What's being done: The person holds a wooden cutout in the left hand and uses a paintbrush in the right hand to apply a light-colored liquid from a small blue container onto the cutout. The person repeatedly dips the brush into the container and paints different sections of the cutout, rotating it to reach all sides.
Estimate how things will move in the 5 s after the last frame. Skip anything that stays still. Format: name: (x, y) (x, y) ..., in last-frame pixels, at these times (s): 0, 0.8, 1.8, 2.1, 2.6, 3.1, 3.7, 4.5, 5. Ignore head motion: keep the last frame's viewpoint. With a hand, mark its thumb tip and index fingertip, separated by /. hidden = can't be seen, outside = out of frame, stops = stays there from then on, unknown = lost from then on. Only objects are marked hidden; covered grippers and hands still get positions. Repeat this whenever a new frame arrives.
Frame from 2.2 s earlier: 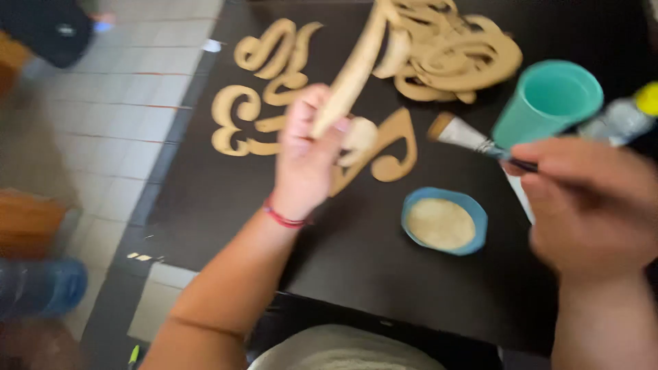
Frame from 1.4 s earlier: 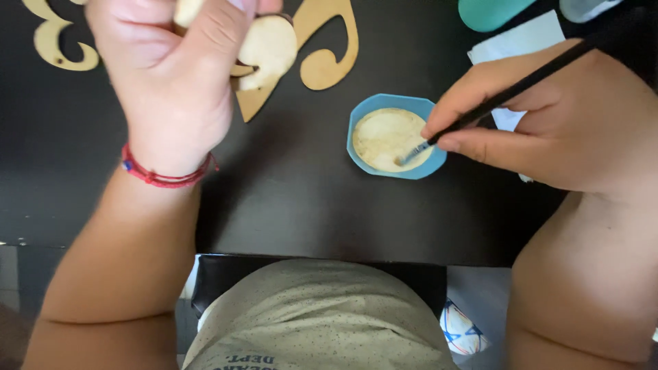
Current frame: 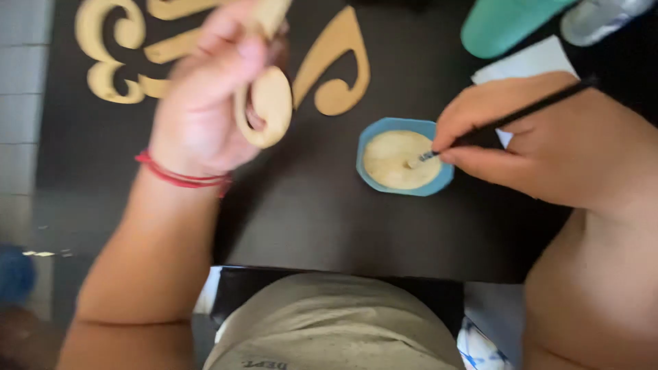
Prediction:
long curled wooden letter cutout: (267, 51) (247, 53) outside outside outside outside outside (324, 64) (320, 63)
black-handled paintbrush: (499, 121) (499, 127) (505, 164) (499, 162) (427, 174) (404, 200) (523, 152) (490, 122) (491, 123)
left hand: (254, 46)/(268, 19) (217, 28)/(248, 9) (272, 52)/(285, 0) (307, 73)/(328, 36) (308, 89)/(327, 54) (315, 92)/(333, 58) (324, 94)/(335, 52) (318, 85)/(332, 56) (317, 81)/(334, 56)
right hand: (449, 146)/(443, 150) (435, 157)/(437, 163) (476, 143)/(479, 106) (469, 129)/(467, 99) (398, 159)/(403, 125) (378, 171)/(371, 147) (486, 105)/(488, 73) (441, 153)/(427, 164) (436, 160)/(426, 175)

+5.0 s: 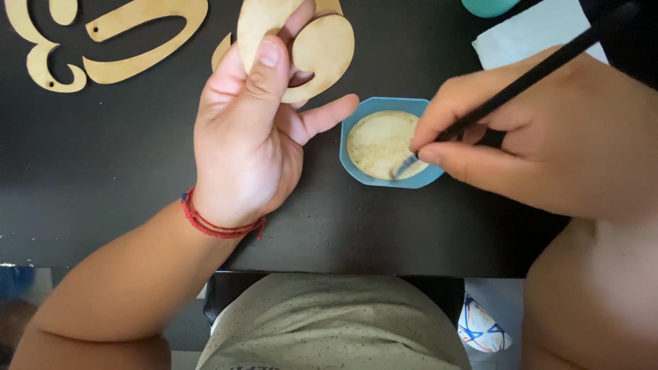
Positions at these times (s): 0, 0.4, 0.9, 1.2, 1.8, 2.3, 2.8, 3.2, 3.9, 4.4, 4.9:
long curled wooden letter cutout: (280, 23) (280, 19) outside outside outside (325, 32) (324, 35) (314, 14) (319, 23) outside outside
black-handled paintbrush: (509, 92) (489, 100) (583, 14) outside (575, 102) (535, 109) (502, 164) (504, 131) (514, 121) (582, 98) (557, 162)
small blue container: (392, 142) (392, 142) (392, 142) (392, 142) (392, 142) (392, 142) (387, 137) (381, 144) (389, 167) stops
left hand: (273, 47)/(302, 12) (272, 45)/(299, 14) (254, 47)/(283, 7) (257, 55)/(293, 50) (276, 52)/(305, 52) (304, 73)/(338, 53) (305, 73)/(343, 34) (293, 56)/(340, 20) (299, 70)/(346, 34) (297, 90)/(344, 53) (304, 99)/(342, 53)
right hand: (436, 144)/(425, 162) (418, 144)/(422, 165) outside outside (524, 89)/(511, 80) (454, 132)/(460, 136) (410, 150)/(431, 158) (401, 145)/(480, 156) (484, 147)/(472, 127) (588, 87)/(604, 93) (485, 105)/(531, 118)

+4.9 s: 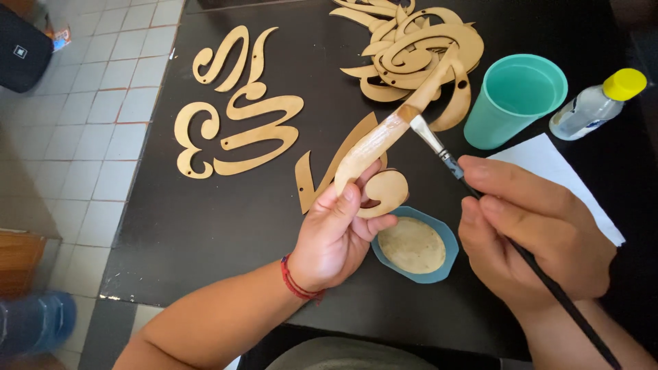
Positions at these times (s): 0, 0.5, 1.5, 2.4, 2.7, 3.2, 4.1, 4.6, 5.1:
long curled wooden letter cutout: (391, 128) (391, 127) (377, 119) (378, 120) (377, 119) (382, 125) (389, 128) (398, 129) (402, 131)
black-handled paintbrush: (509, 236) (508, 230) (478, 238) (470, 250) (466, 257) (468, 261) (455, 263) (504, 260) (533, 268)
left hand: (352, 190)/(378, 163) (351, 197)/(371, 168) (356, 200)/(365, 164) (360, 200)/(367, 163) (366, 203)/(369, 165) (367, 203)/(372, 170) (370, 203)/(375, 185) (372, 206)/(376, 172) (372, 206)/(378, 184)
right hand: (463, 200)/(488, 209) (466, 219)/(476, 213) (442, 212)/(454, 215) (431, 233)/(442, 224) (424, 234)/(435, 229) (423, 250)/(440, 247) (418, 255)/(434, 251) (450, 227)/(470, 238) (487, 244)/(494, 207)

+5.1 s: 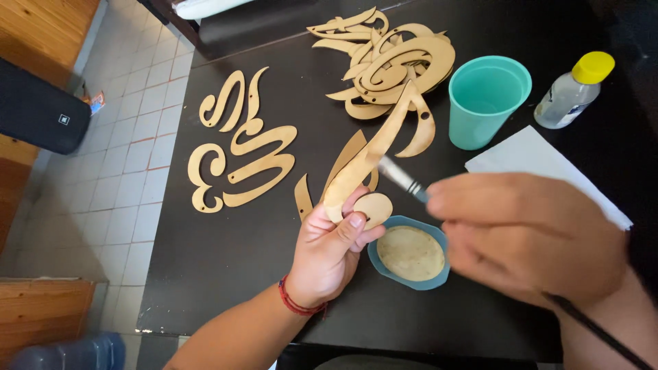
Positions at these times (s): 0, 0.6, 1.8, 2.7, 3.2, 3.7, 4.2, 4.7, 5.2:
long curled wooden letter cutout: (378, 144) (380, 156) outside outside outside outside outside outside outside
black-handled paintbrush: (499, 259) (638, 74) outside outside outside outside outside outside outside
left hand: (360, 218)/(365, 196) (341, 218)/(352, 190) outside outside outside outside outside outside outside
right hand: (456, 241)/(455, 205) (636, 187)/(608, 120) outside outside outside outside outside outside unknown

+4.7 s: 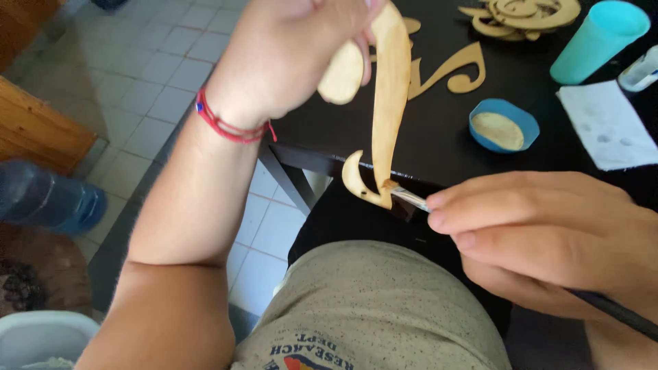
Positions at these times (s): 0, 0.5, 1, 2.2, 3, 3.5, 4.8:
long curled wooden letter cutout: (391, 92) (389, 112) (387, 121) (379, 135) (355, 104) (436, 154) (449, 138)
black-handled paintbrush: (524, 267) (531, 194) (531, 189) (577, 131) (579, 95) (585, 93) (593, 120)
left hand: (371, 11)/(370, 54) (384, 21)/(372, 75) (388, 41)/(371, 88) (351, 71)/(350, 103) (330, 57)/(334, 67) (426, 110)/(430, 111) (446, 96)/(444, 109)
right hand: (454, 259)/(457, 250) (538, 230)/(504, 199) (473, 157)/(497, 183) (592, 124)/(520, 126) (550, 100)/(554, 100) (557, 94)/(556, 96) (650, 101)/(629, 109)

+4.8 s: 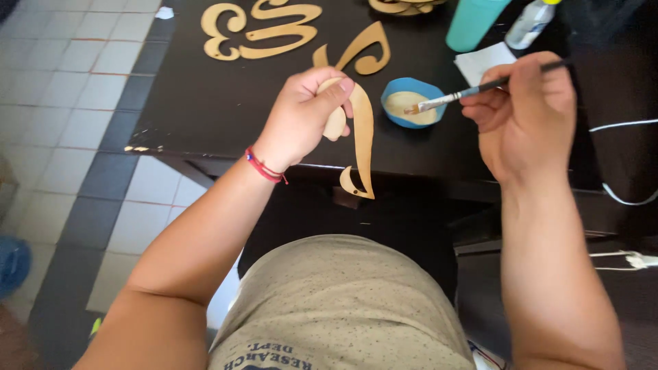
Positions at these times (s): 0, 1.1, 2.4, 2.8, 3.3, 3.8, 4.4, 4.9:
long curled wooden letter cutout: (362, 123) (311, 112) (309, 114) (307, 116) (304, 118) (316, 124) (316, 118) (318, 117)
black-handled paintbrush: (485, 86) (393, 260) (423, 255) (431, 253) (429, 254) (416, 257) (422, 212) (419, 243)
left hand: (350, 81)/(351, 95) (279, 50)/(289, 95) (280, 52)/(291, 97) (277, 54)/(286, 95) (273, 71)/(282, 98) (288, 56)/(296, 86) (293, 52)/(293, 85) (291, 54)/(306, 63)
right hand: (526, 62)/(514, 71) (362, 248)/(371, 246) (372, 235)/(383, 243) (384, 232)/(399, 240) (390, 234)/(406, 246) (366, 255)/(373, 254) (398, 230)/(378, 208) (361, 218)/(363, 222)

